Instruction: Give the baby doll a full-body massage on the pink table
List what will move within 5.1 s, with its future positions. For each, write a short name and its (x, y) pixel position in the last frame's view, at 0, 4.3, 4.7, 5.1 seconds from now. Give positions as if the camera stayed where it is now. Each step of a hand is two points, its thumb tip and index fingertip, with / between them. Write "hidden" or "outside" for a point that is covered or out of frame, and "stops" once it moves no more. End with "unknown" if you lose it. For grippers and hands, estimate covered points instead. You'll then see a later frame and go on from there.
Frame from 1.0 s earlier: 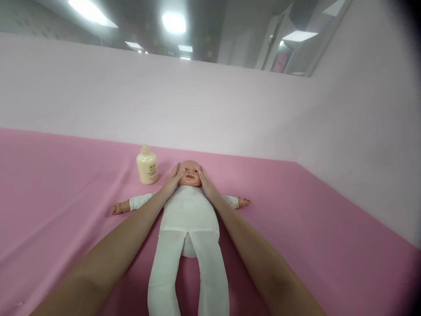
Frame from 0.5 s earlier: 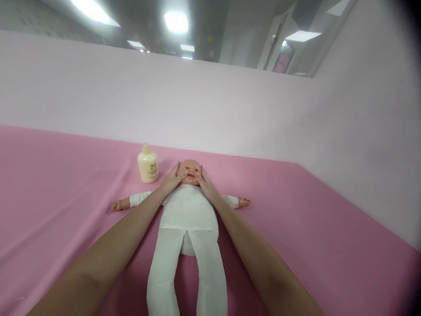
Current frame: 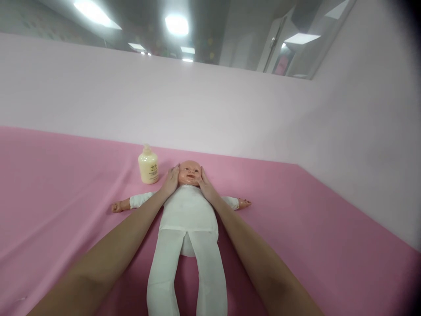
left hand: (177, 165)/(179, 163) (187, 175)/(180, 164) (179, 169)/(179, 164) (185, 171)/(180, 164)

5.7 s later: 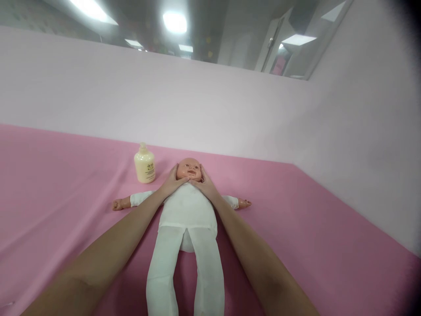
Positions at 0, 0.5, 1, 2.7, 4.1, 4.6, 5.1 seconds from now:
left hand: (189, 176)/(183, 164) (187, 176)/(180, 162) (181, 168)/(182, 162) (187, 181)/(179, 163) (182, 180)/(184, 167) (184, 180)/(185, 166) (181, 175)/(182, 166)
right hand: (189, 179)/(201, 163) (193, 180)/(201, 163) (199, 177)/(200, 164) (193, 180)/(200, 163) unknown

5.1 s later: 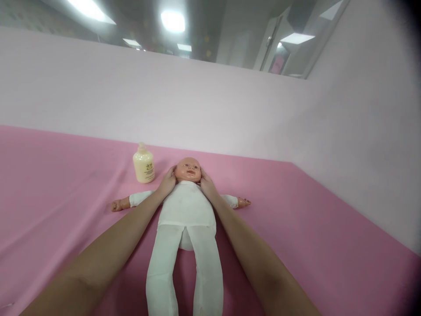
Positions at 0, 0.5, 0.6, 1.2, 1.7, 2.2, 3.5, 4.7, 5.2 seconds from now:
left hand: (180, 174)/(181, 165) (182, 171)/(180, 162) (186, 172)/(182, 163) (186, 172)/(185, 161) (186, 171)/(178, 161) (185, 173)/(183, 159) (118, 146)/(146, 137) (187, 153)/(181, 142) (209, 206)/(213, 199)
right hand: (197, 173)/(195, 165) (193, 173)/(201, 163) (193, 172)/(201, 163) (192, 173)/(193, 161) (193, 171)/(199, 162) (193, 173)/(197, 160) (118, 115)/(131, 97) (158, 221)/(156, 209) (160, 227)/(153, 218)

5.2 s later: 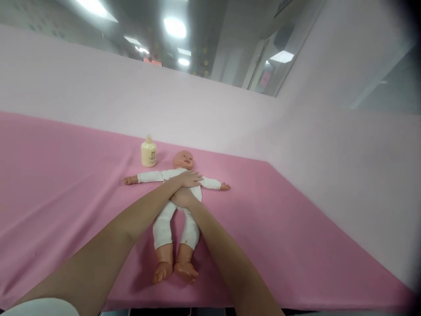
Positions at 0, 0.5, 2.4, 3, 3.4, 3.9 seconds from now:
left hand: (200, 183)/(203, 180) (187, 175)/(192, 172) (200, 181)/(201, 184) (190, 193)/(195, 190) (187, 185)/(184, 194) (192, 178)/(193, 178)
right hand: (167, 192)/(162, 187) (174, 189)/(168, 193) (169, 199)/(165, 200) (179, 181)/(172, 178) (185, 177)/(178, 177) (178, 191)/(175, 182)

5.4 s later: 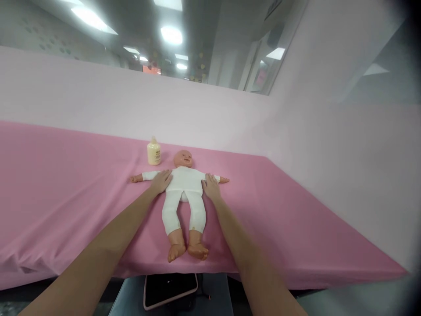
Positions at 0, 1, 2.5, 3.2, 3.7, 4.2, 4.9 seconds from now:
left hand: (171, 174)/(171, 170) (186, 213)/(189, 196) (174, 179)/(172, 178) (178, 181)/(172, 172) (167, 164)/(163, 158) (167, 167)/(165, 158) (173, 170)/(177, 161)
right hand: (204, 180)/(207, 174) (187, 216)/(187, 196) (201, 180)/(201, 179) (210, 167)/(213, 165) (218, 168)/(228, 167) unknown

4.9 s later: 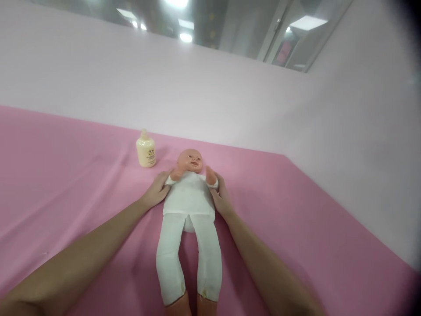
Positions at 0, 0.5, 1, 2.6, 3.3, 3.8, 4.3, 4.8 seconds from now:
left hand: (169, 183)/(175, 169) (149, 168)/(143, 162) (162, 174)/(156, 158) (166, 176)/(167, 163) (168, 185)/(177, 169) (157, 171)/(146, 161) (164, 173)/(160, 157) (169, 181)/(177, 170)
right hand: (213, 187)/(213, 173) (229, 182)/(241, 177) (221, 182)/(231, 168) (224, 179)/(232, 167) (208, 189)/(205, 175) unknown

